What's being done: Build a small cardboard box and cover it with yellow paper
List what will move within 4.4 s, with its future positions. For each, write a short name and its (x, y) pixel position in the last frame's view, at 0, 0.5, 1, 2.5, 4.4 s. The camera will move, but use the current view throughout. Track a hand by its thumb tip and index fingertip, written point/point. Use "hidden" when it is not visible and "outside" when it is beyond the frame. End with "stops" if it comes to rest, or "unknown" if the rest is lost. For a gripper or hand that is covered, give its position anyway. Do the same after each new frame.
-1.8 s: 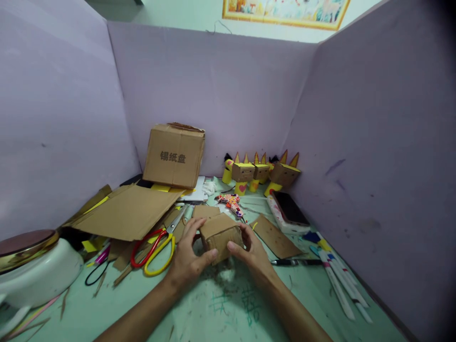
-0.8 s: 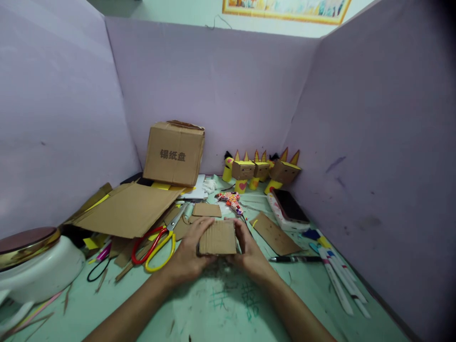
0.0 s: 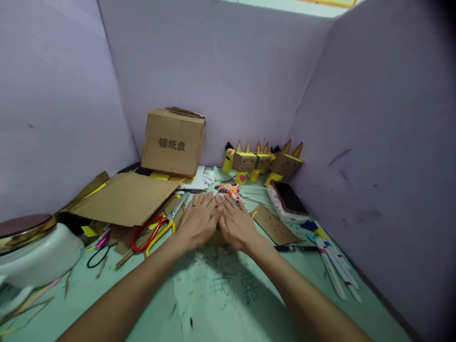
small cardboard box: (217, 236) (219, 223) (220, 227) (217, 218) hidden
left hand: (222, 207)/(219, 195) (202, 210)/(194, 192) (217, 243)/(213, 212) (211, 226)/(208, 208) unknown
right hand: (215, 213)/(211, 197) (247, 207)/(242, 191) (222, 242)/(224, 210) (248, 210)/(225, 215) outside

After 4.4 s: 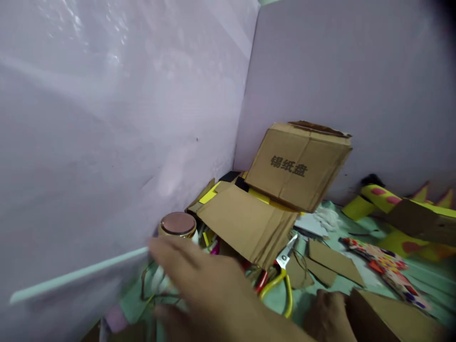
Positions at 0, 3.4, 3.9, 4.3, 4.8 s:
small cardboard box: hidden (419, 329) outside outside outside
pale plastic straw: (84, 273) hidden (182, 233) stops
right hand: (159, 318)/(141, 249) outside/(424, 328) outside/(446, 329) outside outside

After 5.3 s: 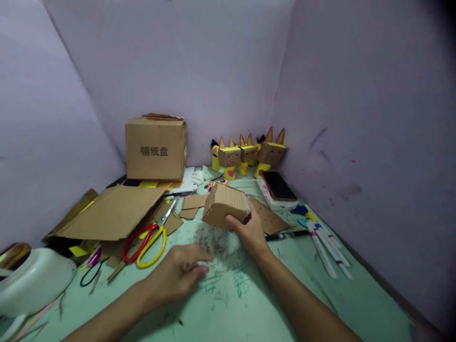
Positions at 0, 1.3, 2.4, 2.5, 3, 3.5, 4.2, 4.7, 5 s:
small cardboard box: (227, 207) (223, 212) (218, 218) (217, 217) (217, 219) (211, 228) stops
left hand: (209, 268)/(218, 269) (215, 247)/(221, 254) (190, 246)/(192, 250) (189, 245)/(193, 251) (177, 253)/(164, 274) (183, 230)/(180, 238) (206, 230)/(201, 208) (211, 246)/(204, 214) (211, 248)/(203, 217)
right hand: (226, 216)/(236, 197) (222, 220)/(232, 201) (216, 225)/(226, 204) (216, 225)/(226, 205) (216, 226)/(227, 204) (217, 232)/(227, 201) (209, 224)/(219, 204) (205, 222)/(217, 201) (204, 221)/(215, 203)

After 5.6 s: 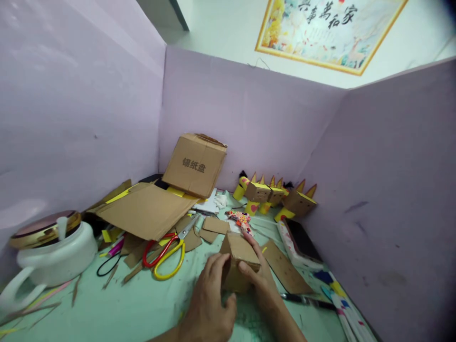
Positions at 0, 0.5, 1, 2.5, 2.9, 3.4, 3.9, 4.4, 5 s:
small cardboard box: (239, 260) (236, 259) (234, 252) (235, 266) (234, 266) (228, 247) (238, 252) (236, 248) (251, 247)
left hand: (229, 293)/(230, 257) (226, 240)/(222, 227) (210, 235)/(212, 231) (233, 280)/(228, 239) (232, 280)/(228, 244) (226, 250)/(221, 232) (226, 245)/(216, 234) (229, 250)/(220, 232) (232, 260)/(222, 234)
right hand: (241, 261)/(243, 232) (230, 269)/(254, 238) (240, 256)/(247, 226) (210, 219)/(219, 205) (206, 220)/(216, 203) (274, 211)/(265, 205) (249, 245)/(243, 242) (251, 248)/(245, 238) (239, 262)/(273, 237)

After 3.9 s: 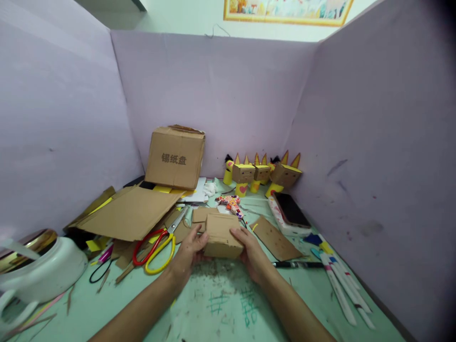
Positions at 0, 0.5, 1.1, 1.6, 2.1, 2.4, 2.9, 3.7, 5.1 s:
small cardboard box: (223, 236) (218, 233) (230, 229) (211, 227) (210, 229) (211, 229) (226, 230) (219, 236) (222, 245)
left hand: (209, 232)/(203, 223) (209, 236)/(205, 221) (213, 245)/(207, 222) (200, 231)/(204, 221) (196, 226)/(210, 228) (196, 226)/(211, 230) (201, 228)/(216, 235) (221, 252)/(206, 223) (214, 220)/(211, 210)
right hand: (231, 227)/(229, 225) (230, 230)/(229, 221) (222, 246)/(250, 215) (214, 262)/(239, 223) (241, 229)/(247, 215) (228, 240)/(240, 215) (241, 224)/(242, 214) (227, 244)/(235, 213) (217, 214)/(223, 206)

